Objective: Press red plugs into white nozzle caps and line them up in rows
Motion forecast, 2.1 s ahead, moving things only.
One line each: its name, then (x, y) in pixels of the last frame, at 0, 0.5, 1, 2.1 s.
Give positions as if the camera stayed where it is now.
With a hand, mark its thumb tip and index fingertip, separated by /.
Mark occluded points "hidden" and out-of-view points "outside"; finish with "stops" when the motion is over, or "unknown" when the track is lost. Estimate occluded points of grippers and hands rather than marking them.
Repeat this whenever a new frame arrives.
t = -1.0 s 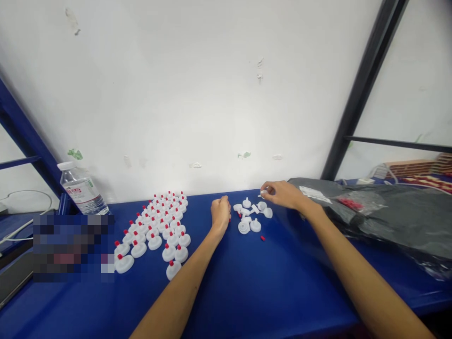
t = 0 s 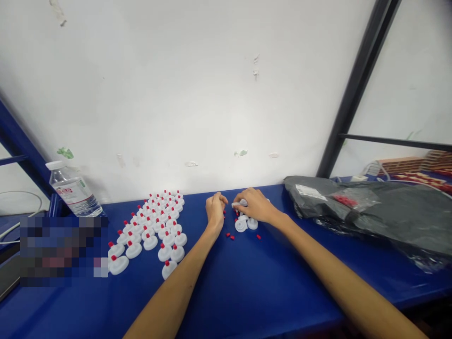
white nozzle cap: (239, 203) (233, 193) (264, 192) hidden
small red plug: (224, 213) (229, 196) hidden hidden
left hand: (220, 193)/(227, 204) (227, 194)/(231, 205) (236, 204)/(238, 210) (183, 231)/(181, 228)
right hand: (233, 205)/(234, 206) (235, 192)/(236, 195) (264, 188)/(265, 190) (259, 187)/(257, 190)

